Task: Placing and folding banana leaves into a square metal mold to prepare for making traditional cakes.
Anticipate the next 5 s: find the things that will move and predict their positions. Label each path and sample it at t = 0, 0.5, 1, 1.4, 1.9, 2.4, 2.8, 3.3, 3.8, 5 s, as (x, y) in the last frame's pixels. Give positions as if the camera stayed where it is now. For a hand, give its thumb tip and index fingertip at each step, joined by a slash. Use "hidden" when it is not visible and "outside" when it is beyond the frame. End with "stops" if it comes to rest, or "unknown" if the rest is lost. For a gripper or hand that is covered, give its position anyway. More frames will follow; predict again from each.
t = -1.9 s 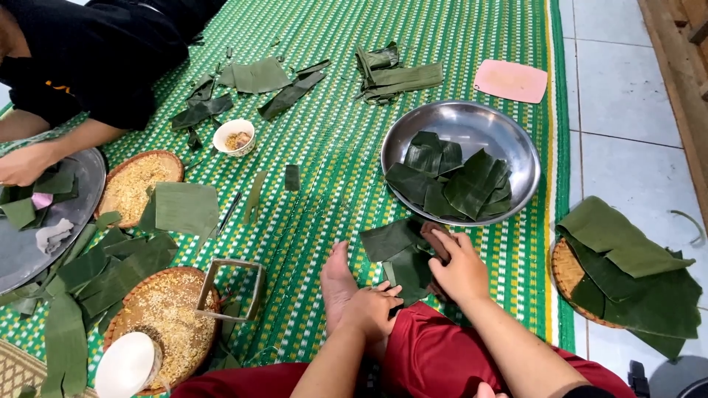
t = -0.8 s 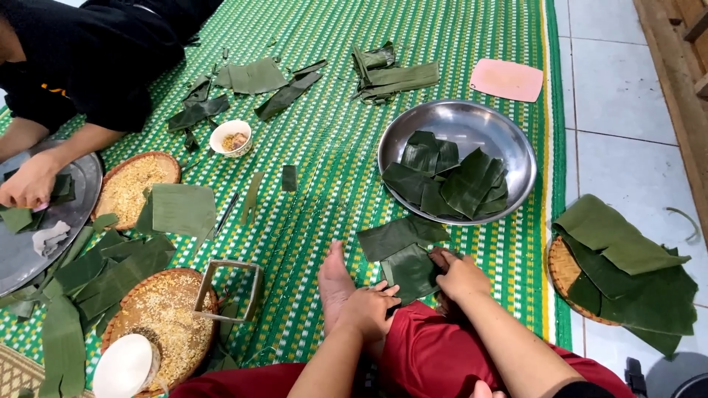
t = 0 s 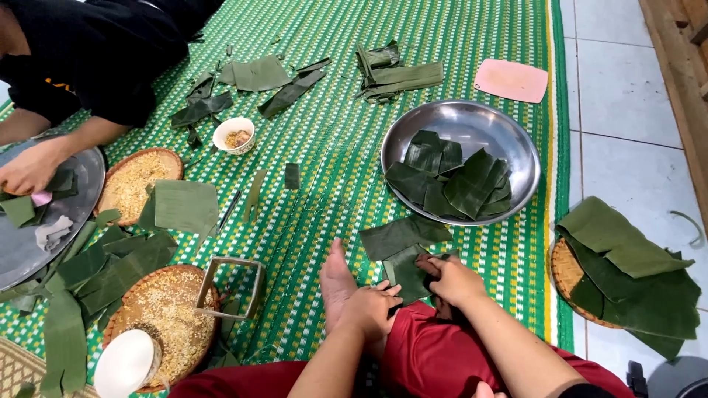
brown cloth: (428, 266) (395, 274) (438, 262) (412, 248) (424, 269) (429, 235) (408, 284) (432, 263) (416, 250) (443, 262)
right hand: (435, 287)/(430, 261) (416, 296)/(397, 267) (443, 279)/(446, 253) (417, 271)/(416, 239) (430, 290)/(429, 260) (431, 260)/(436, 227) (427, 300)/(404, 275) (440, 282)/(436, 255) (426, 276)/(414, 245) (443, 275)/(453, 250)

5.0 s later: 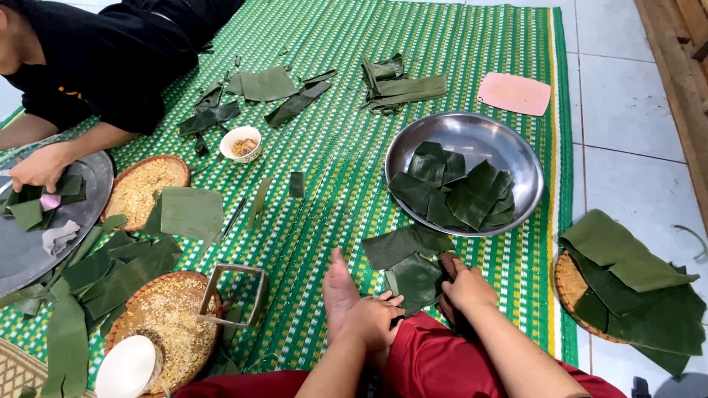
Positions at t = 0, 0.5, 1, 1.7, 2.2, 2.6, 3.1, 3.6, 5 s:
brown cloth: (447, 271) (414, 289) (441, 272) (435, 267) (430, 271) (458, 267) (403, 265) (436, 278) (410, 290)
right hand: (448, 284)/(457, 259) (422, 300)/(409, 277) (446, 286)/(447, 262) (445, 272)/(432, 247) (436, 296)/(437, 264) (461, 295)/(461, 258) (427, 289)/(405, 252) (450, 301)/(442, 264) (424, 310)/(410, 286)

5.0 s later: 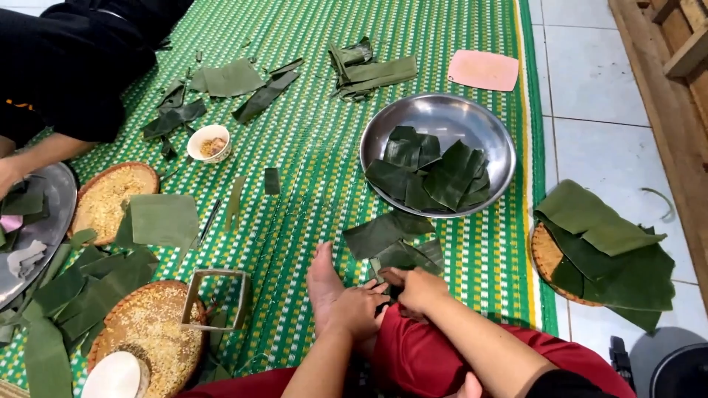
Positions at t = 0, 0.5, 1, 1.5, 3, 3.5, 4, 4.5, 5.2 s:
brown cloth: (393, 279) (404, 269) (424, 258) (435, 239) (387, 270) (421, 257) (427, 235) (407, 266) (425, 224)
right hand: (407, 297)/(392, 275) (419, 289)/(409, 262) (433, 279)/(429, 250) (437, 260)/(442, 227) (411, 283)/(385, 256) (436, 275)/(424, 249) (434, 259)/(427, 224) (424, 284)/(408, 259) (429, 250)/(428, 209)

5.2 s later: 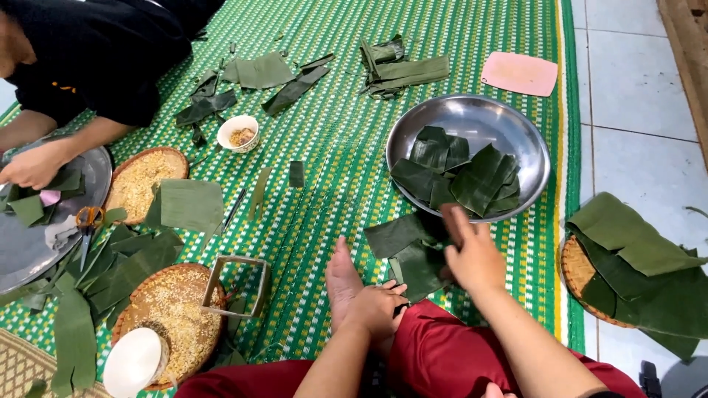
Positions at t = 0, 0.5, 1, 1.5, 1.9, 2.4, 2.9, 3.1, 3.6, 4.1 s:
brown cloth: (450, 227) (424, 269) (448, 249) (424, 270) (440, 260) (471, 238) (422, 280) (428, 269) (512, 255) (532, 271)
right hand: (452, 254)/(454, 212) (438, 289)/(425, 259) (450, 272)/(449, 242) (437, 289)/(421, 264) (447, 282)/(441, 254) (464, 257)/(467, 226) (435, 295)/(414, 272) (439, 290)/(426, 261) (497, 263)/(514, 250) (427, 279)/(456, 230)

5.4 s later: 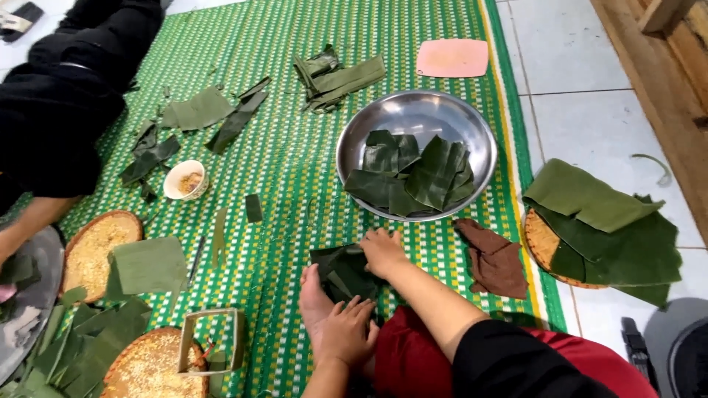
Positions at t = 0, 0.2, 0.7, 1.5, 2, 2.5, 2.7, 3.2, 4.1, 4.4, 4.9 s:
round steel tray: (416, 155) (416, 155) (416, 155) (413, 163) (412, 251) stops
small bunch of banana leaf pieces: (345, 273) (349, 269) (538, 189) (558, 232) stops
pile of dark banana leaf pieces: (409, 172) (409, 172) (409, 172) (409, 172) (408, 259) (410, 260) (408, 260) (399, 258) (393, 263) (398, 270) (427, 269)
left hand: (372, 323)/(372, 303) (371, 322)/(372, 305) (374, 324)/(374, 308) (372, 324)/(371, 314) (372, 324)/(370, 319) stops
right hand: (371, 267)/(368, 251) (374, 265)/(372, 247) (557, 213)/(573, 206) (436, 255)/(430, 221) (437, 268)/(422, 263) (458, 273)/(468, 255) (455, 259)/(458, 245) (439, 201)/(415, 189) (385, 275)/(357, 218) (392, 278)/(387, 251) (416, 252)/(418, 239)

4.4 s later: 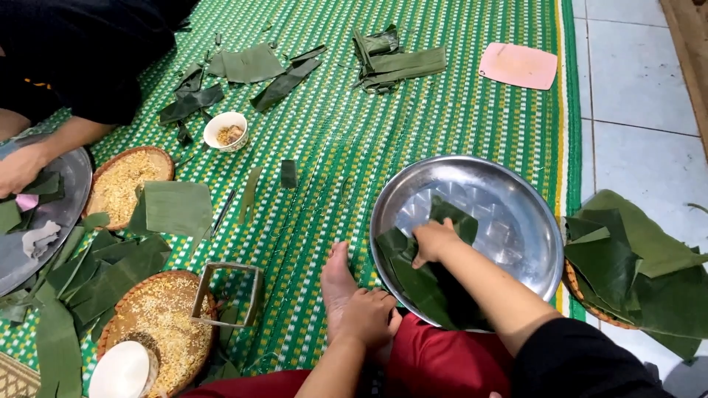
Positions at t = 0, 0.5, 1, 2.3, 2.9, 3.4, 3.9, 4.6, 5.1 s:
round steel tray: (467, 243) (467, 243) (467, 243) (467, 243) (467, 243) (467, 243) (448, 246) (437, 246) (436, 239)
square metal mold: (227, 294) (227, 294) (227, 294) (227, 294) (227, 294) (227, 294) (233, 295) (271, 239) (438, 228)
pile of dark banana leaf pieces: (429, 263) (459, 268) (460, 262) (638, 265) stops
left hand: (395, 312)/(390, 305) (395, 311)/(392, 303) (394, 309)/(391, 307) (402, 307)/(404, 285) (402, 305)/(394, 305) (404, 314)/(396, 311) (289, 289)/(266, 268) (279, 272)/(280, 266) (424, 255)/(426, 252)
right hand: (419, 269)/(419, 242) (448, 249)/(452, 237) (467, 240)/(469, 228) unknown

